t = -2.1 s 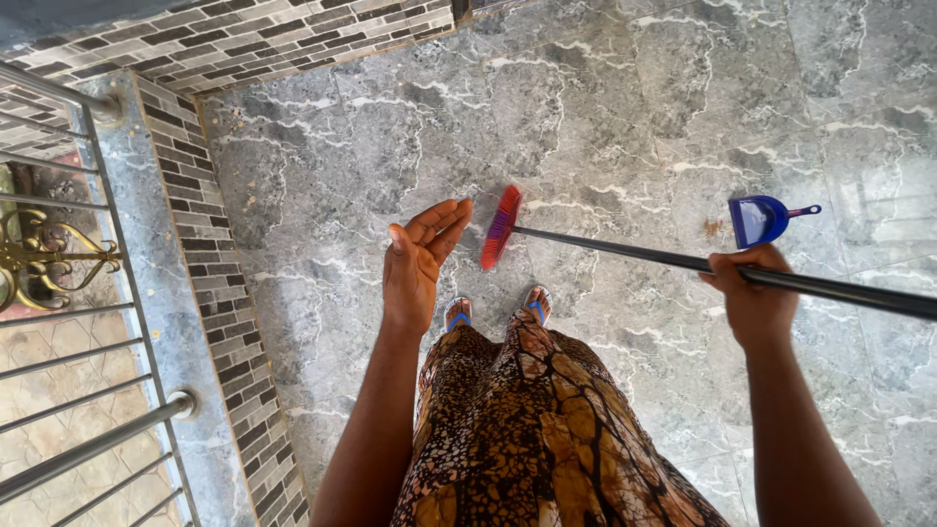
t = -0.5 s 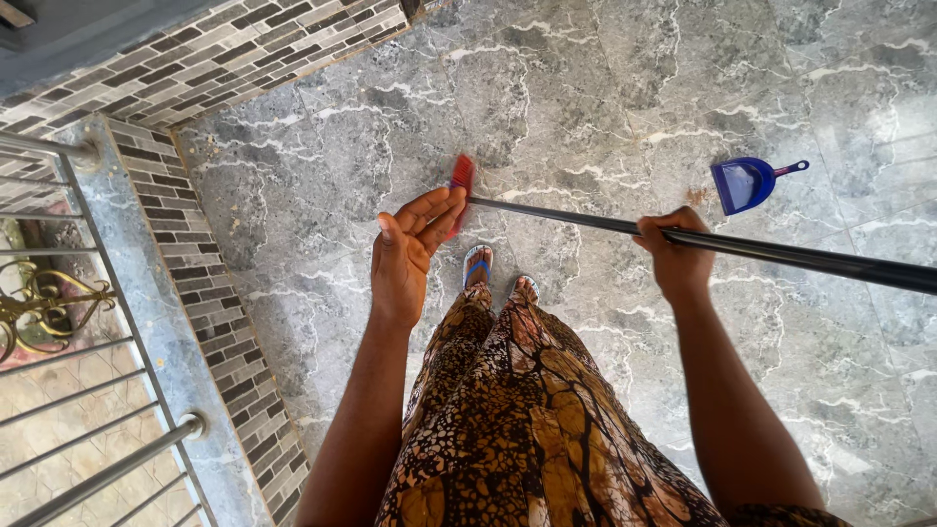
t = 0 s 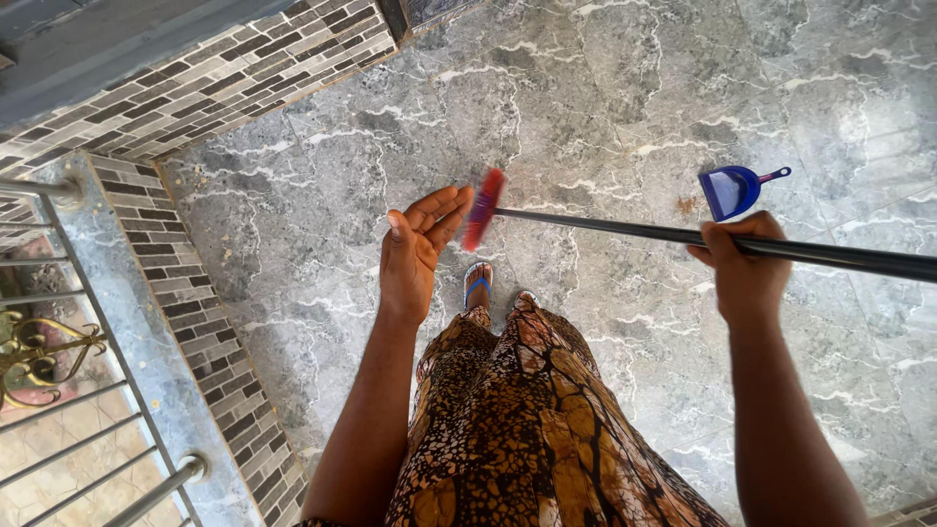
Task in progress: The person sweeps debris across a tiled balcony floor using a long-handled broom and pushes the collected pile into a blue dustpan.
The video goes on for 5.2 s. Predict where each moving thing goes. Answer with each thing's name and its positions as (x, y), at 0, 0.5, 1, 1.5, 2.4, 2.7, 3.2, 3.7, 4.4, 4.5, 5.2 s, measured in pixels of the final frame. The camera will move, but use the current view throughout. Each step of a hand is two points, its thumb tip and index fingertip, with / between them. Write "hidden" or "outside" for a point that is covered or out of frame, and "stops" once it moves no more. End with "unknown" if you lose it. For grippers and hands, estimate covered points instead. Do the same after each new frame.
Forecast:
long-handled broom with red bristles: (622, 228) (584, 220) (567, 198) (560, 168) (542, 126) (555, 123) (484, 109) (537, 104) (599, 152) (612, 153) (578, 122)
left hand: (388, 215)/(452, 191) (328, 194)/(398, 171) (285, 195)/(359, 167) (279, 156)/(353, 134) (270, 98)/(346, 86) (215, 70)/(301, 61) (225, 57)/(310, 61) (351, 64)/(406, 79) (596, 174)/(601, 156) (599, 176)/(608, 160) (553, 155)/(572, 140)
right hand: (708, 225)/(720, 232) (629, 221)/(640, 223) (662, 189)/(674, 196) (586, 166)/(599, 168) (569, 120)/(580, 124) (620, 114)/(633, 120) (519, 101)/(527, 106) (585, 104)/(596, 108) (659, 136)/(652, 137) (677, 138)/(672, 138) (738, 74)/(722, 87)

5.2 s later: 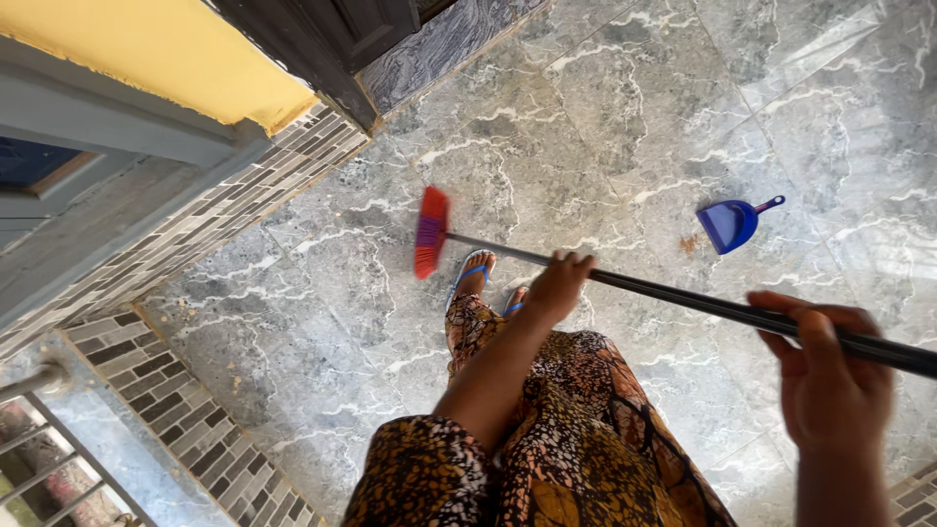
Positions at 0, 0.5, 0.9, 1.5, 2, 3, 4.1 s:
long-handled broom with red bristles: (615, 280) (601, 261) (621, 259) (655, 265) (643, 262) (719, 282) (744, 265)
left hand: (577, 274)/(593, 256) (564, 260)/(579, 238) (578, 260)/(593, 241) (614, 260)/(629, 244) (588, 260)/(606, 240) (666, 275)/(677, 262) (688, 261)/(698, 247)
right hand: (816, 319)/(803, 335) (813, 318)/(817, 327) (816, 312)/(830, 317) (759, 304)/(777, 292) (743, 299)/(752, 291) (850, 332)/(867, 330) (895, 318)/(914, 313)

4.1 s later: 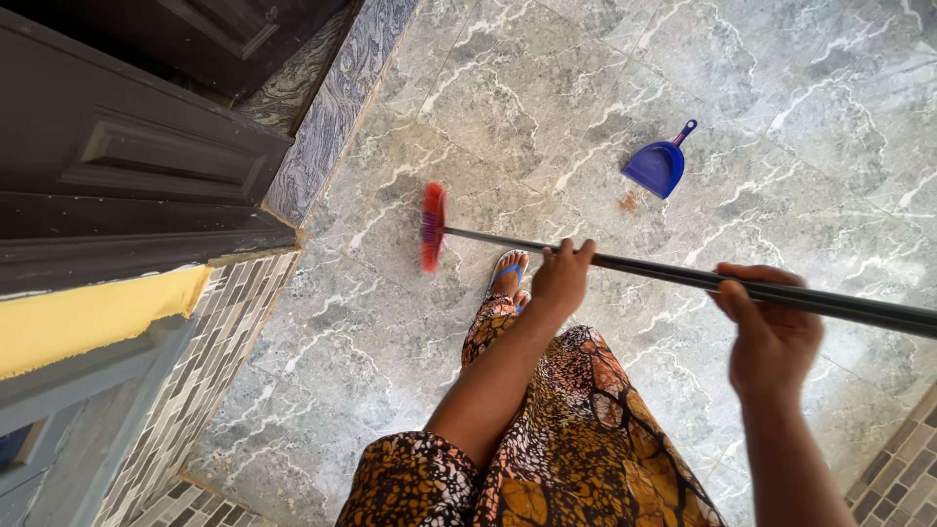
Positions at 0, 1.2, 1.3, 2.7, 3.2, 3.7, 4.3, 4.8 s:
long-handled broom with red bristles: (612, 262) (634, 229) (650, 231) (727, 253) (751, 270) (820, 269) (803, 237) (808, 221)
left hand: (584, 262)/(588, 244) (603, 235)/(617, 219) (618, 236)/(628, 219) (672, 254)/(686, 233) (689, 266)/(699, 244) (761, 270)/(767, 254) (739, 243)/(746, 229) (743, 233)/(752, 215)
right hand: (730, 284)/(743, 274) (738, 252)/(755, 248) (769, 256)/(785, 257) (859, 293)/(879, 282) (903, 306)/(918, 298) outside outside outside

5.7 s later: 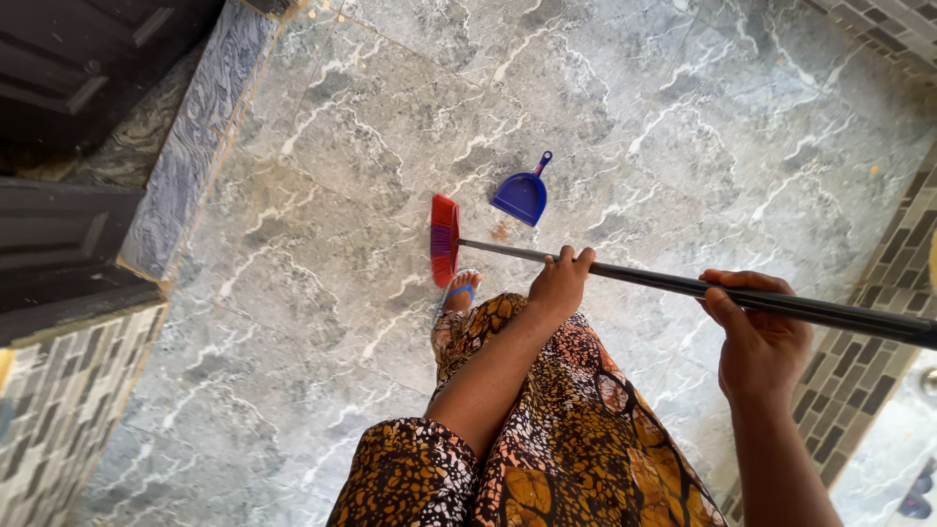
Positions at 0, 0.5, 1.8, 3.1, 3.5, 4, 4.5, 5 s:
long-handled broom with red bristles: (611, 271) (633, 267) (636, 285) (602, 291) (569, 299) (619, 274) (569, 302) (633, 281)
left hand: (583, 273)/(587, 258) (592, 268)/(593, 249) (605, 286)/(606, 259) (580, 284)/(580, 263) (546, 307)/(544, 276) (598, 271)/(594, 257) (551, 304)/(545, 287) (603, 280)/(601, 259)
right hand: (718, 292)/(731, 279) (758, 275)/(766, 262) (778, 290)/(791, 284) (718, 304)/(726, 297) (681, 286)/(681, 277) (745, 275)/(756, 266) (660, 297)/(658, 283) (766, 260)/(774, 251)

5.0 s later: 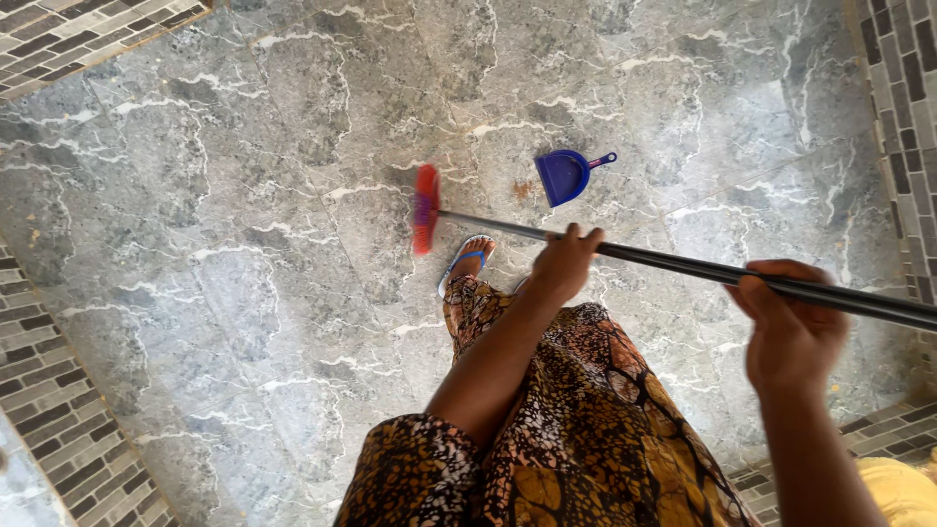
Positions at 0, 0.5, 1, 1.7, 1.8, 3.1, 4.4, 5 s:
long-handled broom with red bristles: (616, 250) (641, 271) (624, 267) (629, 246) (605, 247) (682, 211) (659, 216) (653, 195)
left hand: (585, 250)/(597, 233) (608, 269)/(624, 254) (590, 266)/(602, 247) (596, 252)/(607, 229) (578, 255)/(585, 234) (642, 220)/(650, 197) (632, 224)/(633, 203) (625, 208)/(627, 187)
right hand: (750, 277)/(765, 269) (752, 316)/(771, 307) (753, 296)/(769, 285) (774, 257)/(785, 250) (735, 257)/(746, 248) (852, 196)/(864, 189) (795, 196)/(800, 178) (790, 167)/(794, 148)

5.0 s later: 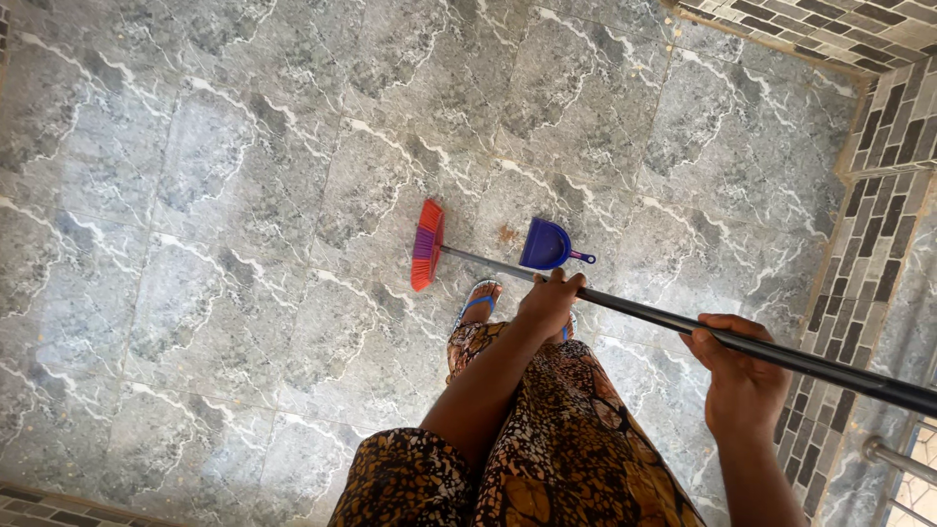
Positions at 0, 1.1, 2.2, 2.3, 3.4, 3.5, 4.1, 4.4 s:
long-handled broom with red bristles: (597, 297) (692, 313) (660, 292) (667, 288) (753, 263) (743, 266) (761, 268) (713, 269)
left hand: (570, 297)/(582, 282) (642, 311)/(660, 295) (622, 296)/(632, 275) (629, 291)/(640, 272) (707, 268)/(715, 245) (693, 274)/(703, 252) (709, 275)/(714, 254) (670, 275)/(670, 256)
right hand: (703, 337)/(715, 325) (830, 355)/(845, 341) (790, 311)/(803, 298) (794, 309)/(807, 293) (916, 269)/(936, 257) (905, 270)/(922, 258) (924, 262)/outside (859, 257)/(873, 243)

